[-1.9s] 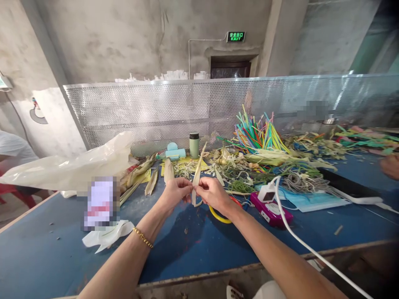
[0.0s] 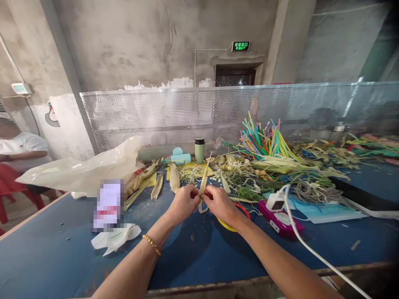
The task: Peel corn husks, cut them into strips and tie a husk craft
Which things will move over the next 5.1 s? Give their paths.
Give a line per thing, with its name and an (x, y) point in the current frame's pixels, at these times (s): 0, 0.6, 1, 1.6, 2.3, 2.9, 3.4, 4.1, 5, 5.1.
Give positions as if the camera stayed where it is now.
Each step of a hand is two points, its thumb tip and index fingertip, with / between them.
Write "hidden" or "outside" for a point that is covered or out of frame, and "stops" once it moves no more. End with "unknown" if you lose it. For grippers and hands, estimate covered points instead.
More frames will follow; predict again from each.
narrow pale corn husk strip: (203, 184) (205, 184) (204, 183) (205, 186) (203, 187) (205, 185) (205, 182) (204, 183) (206, 190) (206, 193)
left hand: (197, 198)/(199, 200) (198, 198)/(199, 201) (197, 198)/(198, 200) (198, 201)/(199, 204) (198, 200)/(198, 203) (199, 199)/(199, 202) (205, 195)/(202, 198) (204, 194)/(201, 197) (207, 189)/(209, 202) (204, 189)/(206, 201)
right hand: (205, 196)/(208, 200) (205, 196)/(205, 200) (206, 196)/(207, 200) (208, 199)/(210, 201) (206, 199)/(209, 202) (207, 198)/(212, 201) (207, 195)/(213, 198) (204, 187)/(205, 194) (208, 190)/(208, 195) (209, 189)/(209, 195)

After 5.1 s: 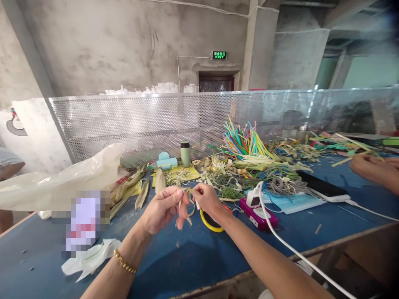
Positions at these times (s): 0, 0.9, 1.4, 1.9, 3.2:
narrow pale corn husk strip: (188, 196) (186, 196) (187, 193) (186, 192) (190, 217)
left hand: (183, 193)/(187, 205) (186, 191)/(190, 198) (190, 190)/(194, 192) (191, 193)/(190, 200) (188, 209)/(182, 217)
right hand: (193, 192)/(193, 197) (183, 194)/(191, 201) (186, 195)/(192, 205) (187, 187)/(194, 198) (186, 195)/(192, 206)

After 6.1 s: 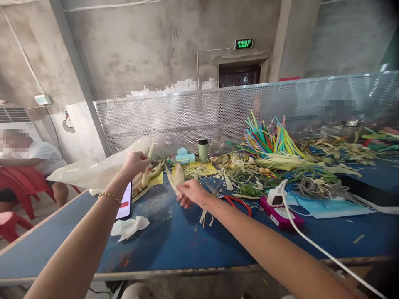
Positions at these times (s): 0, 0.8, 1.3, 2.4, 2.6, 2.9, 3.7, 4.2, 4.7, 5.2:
broad pale corn husk leaf: (148, 159) (158, 170) (199, 176) (197, 176) (196, 179) (196, 180) (202, 175) (192, 186) (200, 191) (194, 186)
folded tan corn husk: (174, 183) (174, 193) stops
left hand: (148, 163)/(148, 165) (156, 183)/(156, 183) (204, 172)/(197, 180) (199, 178)/(195, 185) (199, 178)/(196, 184) (198, 178)/(193, 185) (199, 177)/(197, 180) (187, 166)/(190, 175) (203, 180)/(200, 188) (197, 178)/(194, 187)
right hand: (176, 187)/(179, 194) (198, 187)/(198, 193) (197, 183)/(201, 189) (201, 184)/(199, 188) (200, 185)/(198, 186) (197, 185)/(199, 188) (201, 180)/(205, 184) (195, 194)/(198, 195) (198, 178)/(204, 184) (212, 168)/(214, 175)

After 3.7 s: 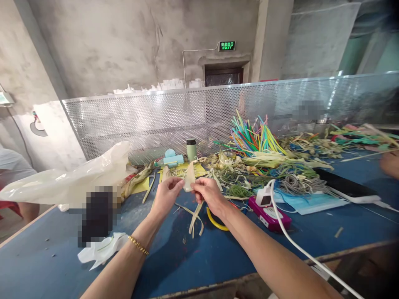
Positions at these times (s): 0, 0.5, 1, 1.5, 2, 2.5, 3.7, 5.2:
broad pale corn husk leaf: (190, 179) (179, 192) (187, 197) (181, 192) (192, 189) (193, 189) (184, 187) (188, 182)
left hand: (186, 182)/(184, 184) (172, 170)/(176, 180) (190, 185)/(188, 194) (184, 183)/(182, 193) (192, 188)/(189, 198) (192, 188)/(189, 198) (186, 181)/(184, 189) (190, 185)/(185, 194)
right hand: (189, 185)/(193, 189) (182, 200)/(185, 201) (185, 183)/(192, 189) (200, 171)/(202, 178) (212, 162)/(213, 169) (202, 169)/(207, 179) (182, 189)/(191, 198) (189, 190)/(194, 194)

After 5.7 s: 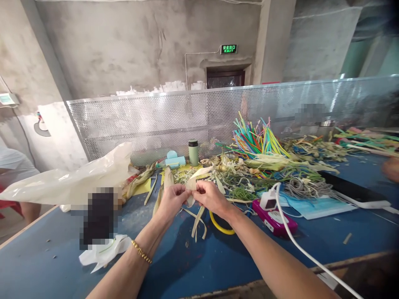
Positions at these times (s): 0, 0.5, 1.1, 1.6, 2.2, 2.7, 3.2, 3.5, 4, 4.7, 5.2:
narrow pale corn husk strip: (198, 220) (198, 220) (198, 220) (198, 220) (198, 220) (198, 220) (198, 220) (198, 220) (188, 210) (189, 194) (185, 202)
broad pale corn husk leaf: (192, 184) (207, 184) (205, 177) (202, 189) (195, 177) (204, 186) (190, 177) (176, 185) (169, 208) (174, 234) (175, 230)
left hand: (195, 191)/(188, 198) (167, 183)/(163, 186) (168, 182)/(165, 189) (203, 204)/(201, 212) (194, 197)/(194, 205) (200, 203)/(200, 210) (180, 181)/(178, 184) (168, 175)/(165, 177) (169, 175)/(165, 179) (188, 184)/(187, 186) (189, 187)/(186, 190)
right hand: (192, 194)/(197, 197) (204, 184)/(206, 186) (200, 180)/(199, 185) (203, 175)/(201, 183) (228, 160)/(226, 163) (211, 167)/(211, 177) (206, 171)/(207, 179) (190, 196)/(191, 202) (192, 208)/(192, 210) (192, 183)/(194, 187) (192, 184)/(192, 191)

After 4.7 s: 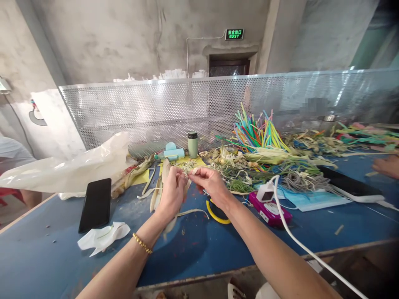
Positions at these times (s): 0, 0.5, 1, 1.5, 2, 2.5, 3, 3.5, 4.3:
narrow pale corn husk strip: (186, 184) (183, 192) (184, 181) (189, 210) (187, 206) (182, 206) (182, 210) (179, 209) (177, 208)
broad pale corn husk leaf: (171, 223) (172, 219) (166, 217) (167, 214) (171, 216) (180, 210) (180, 210) (178, 211) (174, 211)
left hand: (186, 175)/(185, 177) (187, 178)/(184, 181) (187, 176)/(181, 181) (187, 176)/(181, 180) (191, 179)/(187, 183) (188, 178)/(187, 184) (191, 178)/(189, 179) (197, 180)/(196, 183) (197, 188)/(195, 192)
right hand: (190, 174)/(192, 178) (190, 175)/(190, 182) (192, 173)/(192, 177) (192, 176)/(193, 181) (188, 178)/(189, 180) (187, 179)/(192, 184) (189, 179)/(192, 182) (188, 178)/(191, 183) (190, 182)/(191, 187)

